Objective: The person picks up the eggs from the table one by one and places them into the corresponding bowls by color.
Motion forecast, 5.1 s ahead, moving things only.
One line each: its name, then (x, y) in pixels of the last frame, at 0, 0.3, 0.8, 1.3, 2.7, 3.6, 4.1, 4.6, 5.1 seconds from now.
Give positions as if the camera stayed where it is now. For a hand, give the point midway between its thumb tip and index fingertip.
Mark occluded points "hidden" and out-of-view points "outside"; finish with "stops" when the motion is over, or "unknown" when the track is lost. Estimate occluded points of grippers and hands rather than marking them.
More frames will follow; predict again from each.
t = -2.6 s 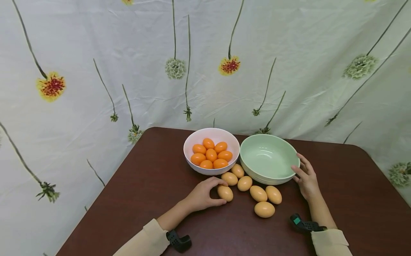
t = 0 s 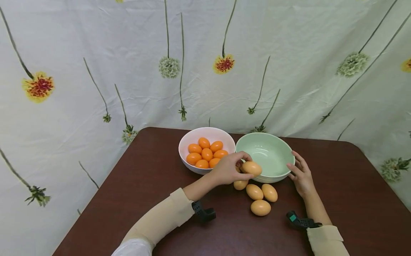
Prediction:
tan egg: (252, 169) (257, 164) (264, 158) (269, 157) (266, 168) (263, 169) stops
left hand: (244, 169) (249, 165) (257, 160) (261, 158) (258, 168) (263, 159) (256, 158) (247, 166) (231, 177)

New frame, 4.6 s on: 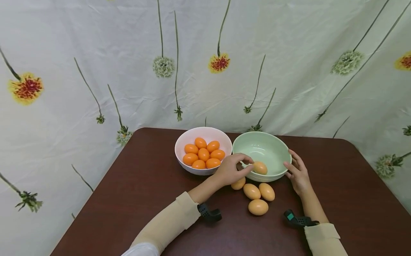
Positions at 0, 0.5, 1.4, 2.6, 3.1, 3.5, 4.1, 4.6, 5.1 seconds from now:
tan egg: (225, 178) (225, 178) (225, 178) (223, 184) (220, 186) (221, 189) (222, 187) (229, 181) (236, 175)
left hand: (244, 166) (228, 177) (217, 185) (218, 187) (217, 188) (217, 190) (220, 189) (227, 182) (233, 177)

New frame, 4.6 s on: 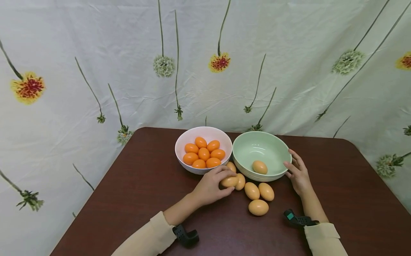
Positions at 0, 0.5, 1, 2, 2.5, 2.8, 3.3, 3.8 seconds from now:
tan egg: (259, 167) (259, 167) (259, 167) (259, 167) (266, 163) (259, 153) stops
tan egg: (229, 181) (236, 174) (242, 166) (255, 165) stops
left hand: (227, 182) (233, 176) (239, 167) (252, 165) (252, 166) (251, 167) (252, 165) (255, 158)

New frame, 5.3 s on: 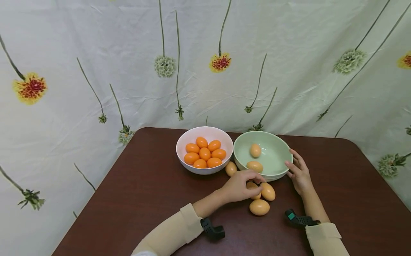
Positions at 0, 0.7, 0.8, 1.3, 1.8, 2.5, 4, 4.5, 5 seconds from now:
tan egg: (259, 207) (260, 207) (260, 207) (261, 215) (260, 215) (259, 215) (259, 176) (260, 162) (260, 157)
left hand: (255, 185) (257, 206) (257, 207) (258, 216) (258, 218) (257, 217) (256, 178) (256, 163) (256, 158)

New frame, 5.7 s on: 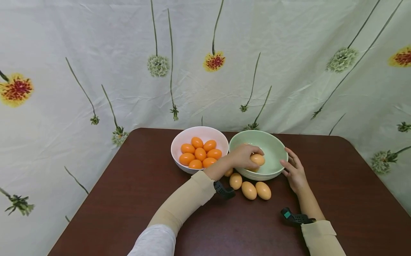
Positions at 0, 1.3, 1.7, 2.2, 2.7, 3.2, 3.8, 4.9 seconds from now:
left hand: (252, 160) (250, 162) (252, 161) (254, 158) (257, 164) (259, 176) (263, 187) (265, 196)

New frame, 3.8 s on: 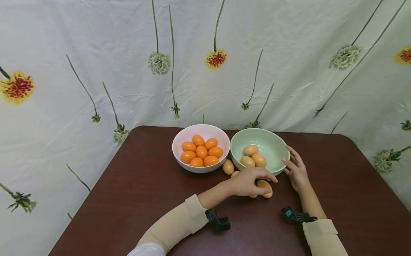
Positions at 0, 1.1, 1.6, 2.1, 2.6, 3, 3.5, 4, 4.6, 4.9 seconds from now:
tan egg: (265, 188) (268, 193) (273, 198) (271, 197) (272, 194) (272, 190) (268, 177) (264, 165) (261, 161) (261, 162)
left hand: (264, 186) (266, 194) (266, 198) (266, 197) (267, 195) (267, 191) (263, 178) (259, 166) (257, 161) (256, 163)

